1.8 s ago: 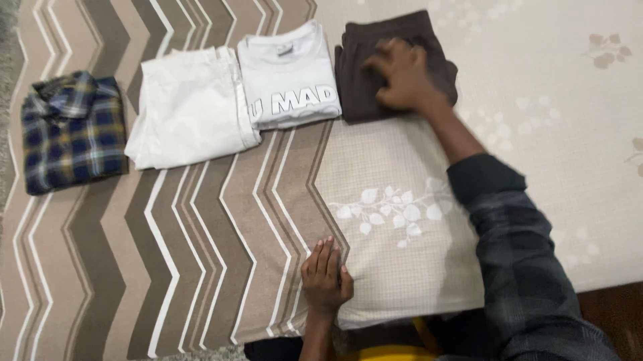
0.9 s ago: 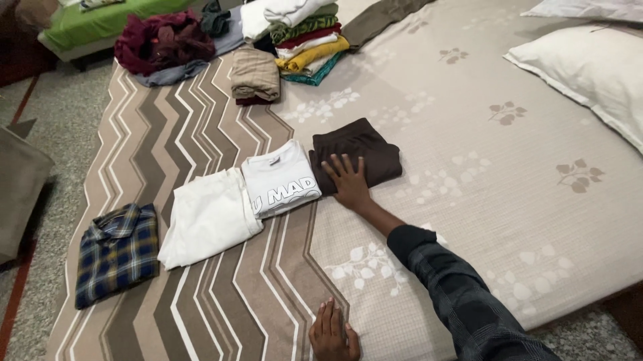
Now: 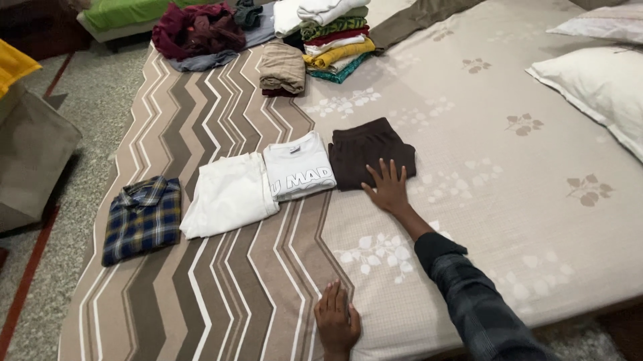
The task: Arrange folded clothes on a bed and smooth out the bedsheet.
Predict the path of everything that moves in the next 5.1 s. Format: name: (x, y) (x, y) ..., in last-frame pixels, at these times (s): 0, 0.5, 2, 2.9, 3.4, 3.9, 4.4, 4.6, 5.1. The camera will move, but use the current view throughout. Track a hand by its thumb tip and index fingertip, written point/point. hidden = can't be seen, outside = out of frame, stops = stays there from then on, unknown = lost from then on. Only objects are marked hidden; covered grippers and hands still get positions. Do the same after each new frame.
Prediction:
left hand: (349, 306)/(342, 290) (350, 301)/(341, 281) (366, 357)/(347, 334) (360, 360)/(352, 342) (348, 346)/(351, 332) (347, 336)/(348, 326) (354, 349)/(352, 332) (359, 336)/(344, 316) (292, 339)/(281, 310)
right hand: (362, 183)/(368, 162) (416, 274)/(428, 248) (421, 320)/(427, 294) (425, 342)/(441, 317) (435, 328)/(423, 324) (434, 324)/(420, 324) (430, 357)/(425, 331) (421, 336)/(424, 312) (497, 279)/(497, 248)

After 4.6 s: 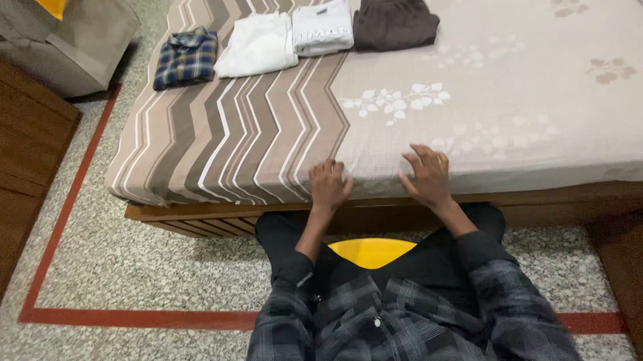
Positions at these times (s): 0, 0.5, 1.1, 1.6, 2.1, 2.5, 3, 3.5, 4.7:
left hand: (348, 177)/(339, 162) (294, 172)/(287, 148) (342, 141)/(334, 128) (352, 168)/(344, 144) (337, 185)/(332, 160) (337, 189)/(328, 165) (332, 189)/(317, 175) (313, 199)/(311, 210) (317, 195)/(320, 190)
right hand: (399, 174)/(405, 154) (481, 133)/(490, 108) (389, 140)/(392, 121) (401, 152)/(405, 127) (579, 138)/(603, 120) (594, 153)/(578, 166) (476, 176)/(443, 189) (475, 188)/(441, 191) (439, 181)/(401, 181)

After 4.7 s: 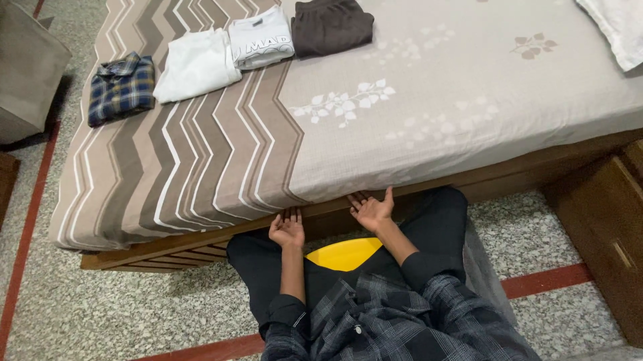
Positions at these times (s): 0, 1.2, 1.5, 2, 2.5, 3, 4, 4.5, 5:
left hand: (279, 214)/(282, 209) (278, 213)/(278, 220) (270, 214)/(275, 218) (297, 212)/(278, 216) (321, 214)/(304, 211) (337, 217)/(317, 203) (335, 215)/(329, 206) (335, 208)/(329, 194) (347, 213)/(345, 194)
right hand: (393, 183)/(359, 188) (409, 179)/(375, 189) (409, 181)/(377, 191) (374, 201)/(382, 203) (357, 215)/(365, 195) (338, 225)/(344, 198) (348, 218)/(344, 203) (346, 224)/(345, 202) (345, 221)/(355, 197)

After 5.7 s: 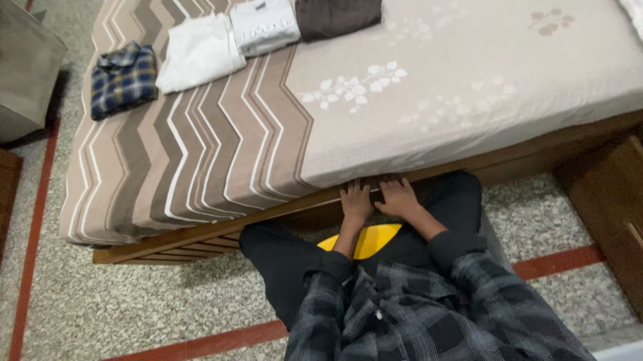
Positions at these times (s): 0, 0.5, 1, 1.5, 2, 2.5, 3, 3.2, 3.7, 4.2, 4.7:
left hand: (371, 202)/(367, 184) (376, 203)/(367, 183) (376, 203)/(371, 179) (388, 200)/(391, 174) (390, 199)/(386, 170) (410, 195)/(394, 174) (381, 192)/(370, 178) (382, 192)/(372, 179) (366, 201)/(363, 201) (255, 226)/(248, 212) (266, 226)/(258, 225)
right hand: (375, 206)/(382, 183) (385, 204)/(384, 179) (400, 185)/(401, 168) (395, 192)/(404, 173) (404, 187)/(405, 172) (413, 181)/(423, 165) (413, 180)/(420, 165) (415, 185)/(423, 167) (426, 183)/(430, 175) (290, 218)/(300, 206) (284, 229)/(287, 215)

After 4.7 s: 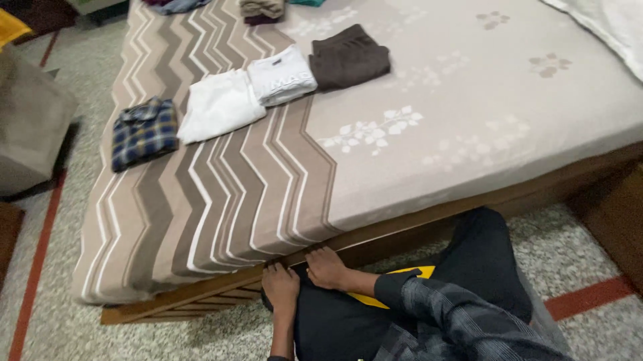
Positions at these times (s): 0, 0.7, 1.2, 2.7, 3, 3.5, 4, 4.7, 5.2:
left hand: (288, 269)/(279, 269) (277, 254)/(276, 261) (265, 268)/(250, 270) (275, 262)/(271, 268) (270, 260)/(268, 264) (287, 267)/(283, 262) (293, 260)/(288, 255) (301, 268)/(293, 261) (304, 266)/(305, 265)
right hand: (308, 272)/(309, 258) (293, 260)/(294, 249) (297, 265)/(298, 259) (299, 271)/(297, 251) (302, 267)/(296, 251) (314, 280)/(304, 255) (311, 272)/(308, 257) (314, 280)/(311, 260) (311, 270)/(315, 258)

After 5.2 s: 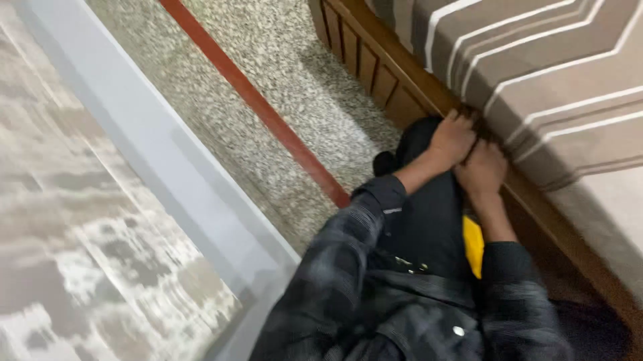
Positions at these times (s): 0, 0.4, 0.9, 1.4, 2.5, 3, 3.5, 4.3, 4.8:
left hand: (455, 143)/(454, 143) (433, 107)/(430, 103) (393, 88)/(378, 85) (393, 96)/(376, 92) (394, 95)/(375, 94) (394, 95)/(376, 89) (395, 95)/(380, 79) (399, 95)/(386, 76) (384, 86)/(372, 70)
right hand: (452, 153)/(469, 151) (442, 131)/(449, 127) (433, 157)/(449, 147) (433, 162)/(449, 151) (434, 160)/(453, 145) (435, 161)/(451, 148) (434, 161)/(453, 146) (435, 160)/(453, 147) (428, 158)/(445, 141)

